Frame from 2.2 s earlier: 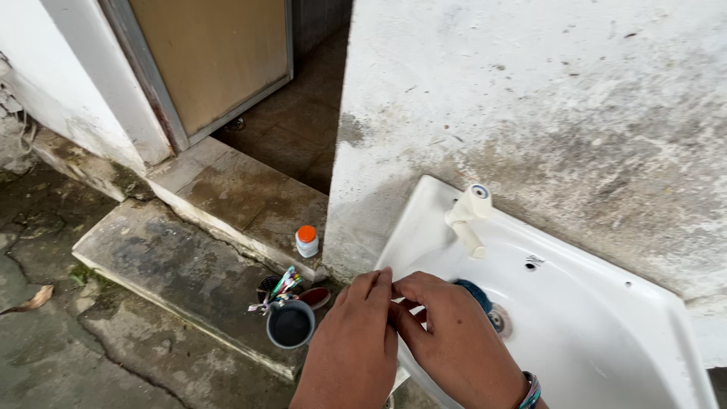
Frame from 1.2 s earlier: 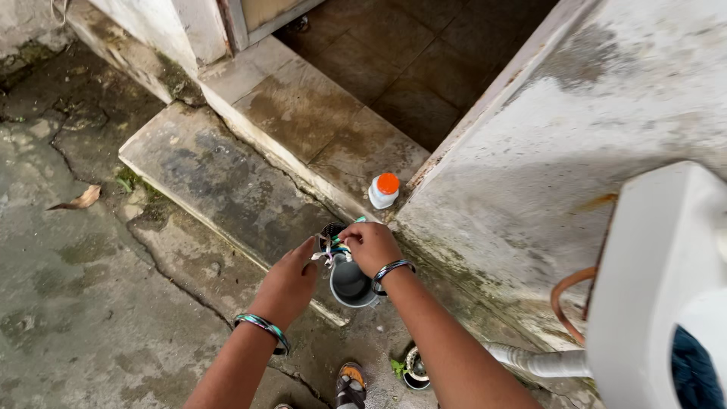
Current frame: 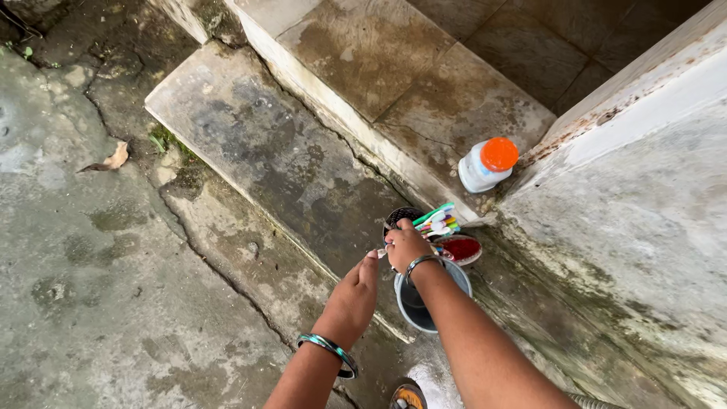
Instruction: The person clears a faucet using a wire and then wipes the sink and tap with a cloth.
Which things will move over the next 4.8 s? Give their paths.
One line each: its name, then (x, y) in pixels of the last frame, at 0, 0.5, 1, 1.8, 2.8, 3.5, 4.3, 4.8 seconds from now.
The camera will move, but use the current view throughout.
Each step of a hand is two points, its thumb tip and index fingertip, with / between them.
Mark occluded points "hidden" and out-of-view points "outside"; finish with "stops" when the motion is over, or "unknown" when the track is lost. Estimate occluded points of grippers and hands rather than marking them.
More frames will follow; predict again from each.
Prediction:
left hand: (373, 254)/(372, 258) (361, 256)/(367, 258) (348, 236)/(357, 244) unknown
right hand: (389, 244)/(389, 239) (389, 229)/(389, 231) (371, 342)/(364, 324) unknown

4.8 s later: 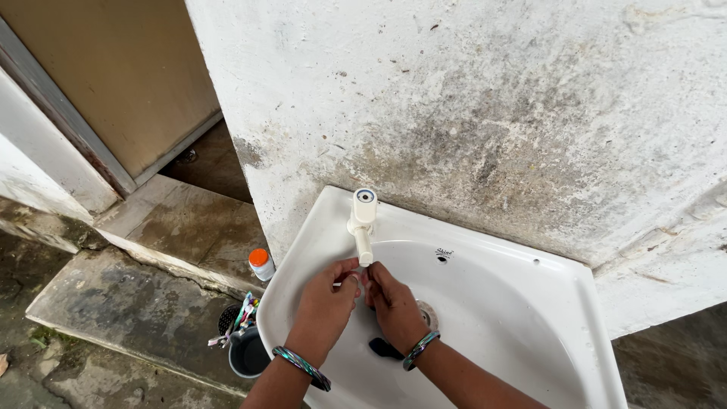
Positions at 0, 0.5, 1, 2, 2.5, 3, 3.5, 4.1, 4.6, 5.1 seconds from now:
U-shaped metal wire tongue cleaner: (377, 293) (377, 286) (380, 288) (377, 281) (365, 299) (375, 284) (372, 283) (366, 300) (377, 280) (427, 267)
dark blue cloth: (384, 344) (384, 344) (384, 344) (384, 344) (384, 344) (384, 344) (384, 344) (384, 344) (384, 344) (409, 311)
white plastic faucet handle: (363, 206) (363, 206) (366, 201) (373, 199) (377, 199) (374, 197) (365, 199) stops
left hand: (353, 278)/(359, 265) (350, 276)/(354, 264) (363, 224)/(358, 189) (384, 221)/(373, 193) (381, 226)/(387, 192) (389, 220)/(381, 186) (347, 279)/(353, 274) (346, 273)/(358, 273) (359, 287)/(360, 279) (362, 303)/(367, 294)
right hand: (366, 281)/(360, 280) (388, 295)/(379, 291) (376, 289)/(369, 294) (370, 274)/(366, 276) (359, 275)/(354, 280) (369, 282)/(369, 288) (362, 278)/(364, 285) (359, 282)/(351, 286) (376, 290)/(370, 283) (434, 280)/(429, 274)

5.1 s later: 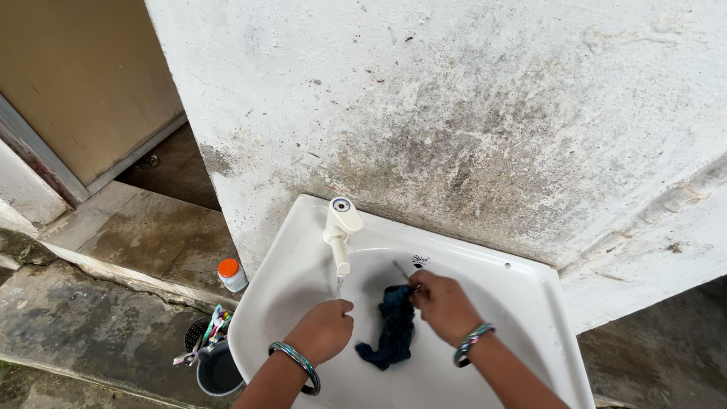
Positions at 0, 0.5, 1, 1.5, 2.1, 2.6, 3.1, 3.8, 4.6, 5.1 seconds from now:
U-shaped metal wire tongue cleaner: (409, 281) (491, 272) (370, 287) (364, 321) (362, 325) (360, 295) (353, 320) (358, 313) (356, 308) (346, 316)
dark blue cloth: (392, 326) (474, 299) (439, 335) stops
left hand: (344, 319)/(349, 309) (342, 290)/(349, 287) (331, 276)/(348, 280) (323, 264)/(346, 274) (326, 261)/(355, 279) (324, 262)/(354, 277) (322, 265)/(346, 287) (327, 261)/(344, 287) stops
right hand: (416, 293)/(411, 288) (501, 274)/(499, 259) (356, 294)/(344, 293) (352, 301)/(344, 300) (346, 297)/(340, 302) (348, 287)/(352, 297) (340, 291)/(340, 297) (342, 289)/(343, 297) (345, 287)/(341, 291) (340, 291)/(337, 293)

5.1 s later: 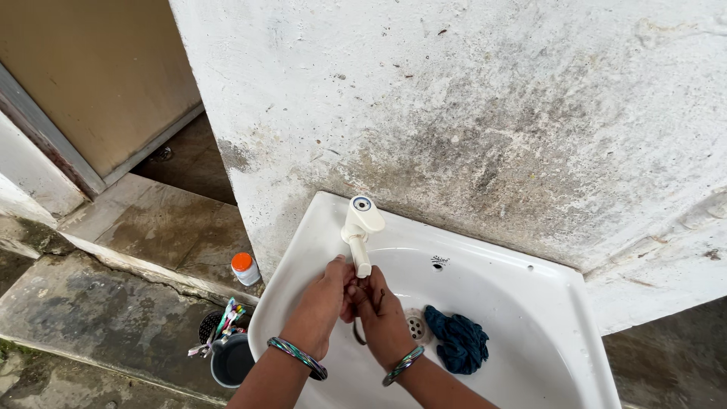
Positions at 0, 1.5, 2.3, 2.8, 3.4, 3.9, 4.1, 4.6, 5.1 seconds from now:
U-shaped metal wire tongue cleaner: (361, 316) (379, 296) (377, 293) (376, 293) (375, 293) (377, 293) (378, 291) (376, 289) (383, 296)
left hand: (341, 259)/(360, 286) (354, 279)/(366, 280) (350, 284)/(364, 282) stops
right hand: (355, 290)/(352, 292) (381, 302)/(383, 302) (377, 291)/(381, 292) (388, 302)/(381, 292) (369, 296)/(370, 297) (372, 290)/(369, 295) (375, 291)/(374, 294) (381, 298)/(380, 294) (390, 295)/(377, 284)

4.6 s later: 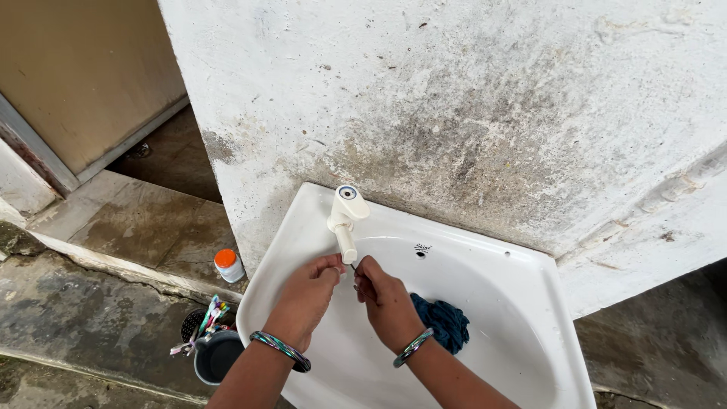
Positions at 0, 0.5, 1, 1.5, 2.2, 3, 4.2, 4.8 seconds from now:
U-shaped metal wire tongue cleaner: (361, 279) (368, 286) (364, 280) (361, 275) (336, 306) (342, 303) (335, 306) (362, 289)
right hand: (366, 288)/(365, 284) (374, 285)/(362, 274) (362, 282)/(361, 290) (355, 273)/(355, 278) (333, 273)/(337, 281) (338, 275)/(344, 282) (337, 275)/(343, 280) (353, 277)/(355, 279)

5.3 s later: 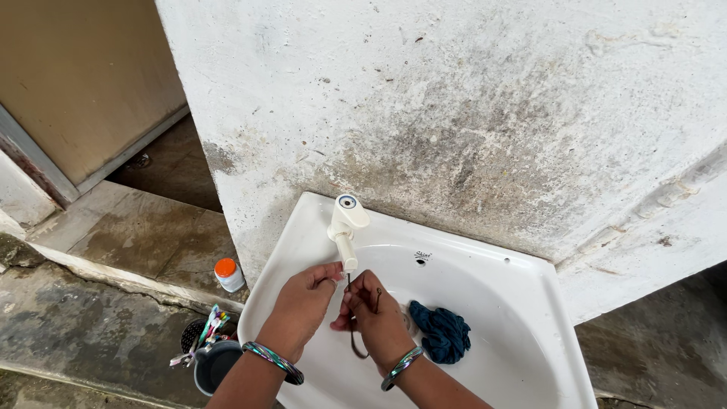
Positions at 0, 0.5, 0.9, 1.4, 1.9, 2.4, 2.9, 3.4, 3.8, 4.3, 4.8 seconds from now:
U-shaped metal wire tongue cleaner: (359, 318) (369, 291) (367, 292) (369, 293) (360, 295) (366, 308) (378, 322) (382, 325) (383, 325) (376, 325) (365, 289)
left hand: (331, 280)/(344, 275) (328, 280)/(341, 275) (331, 281)/(343, 276) (334, 278)/(344, 272) (331, 282)/(346, 280) (336, 284)/(347, 280) (338, 277)/(343, 274) (350, 280)/(351, 279) (353, 288)/(350, 276) (346, 279)/(349, 282) (335, 275)/(343, 266)
right hand: (349, 296)/(348, 298) (375, 291)/(366, 284) (375, 300)/(365, 291) (367, 294)/(369, 299) (356, 292)/(358, 299) (379, 304)/(365, 295) (356, 298)/(356, 304) (362, 299)/(360, 306) (365, 299)/(361, 304) (357, 301)/(353, 308) (371, 294)/(365, 282)

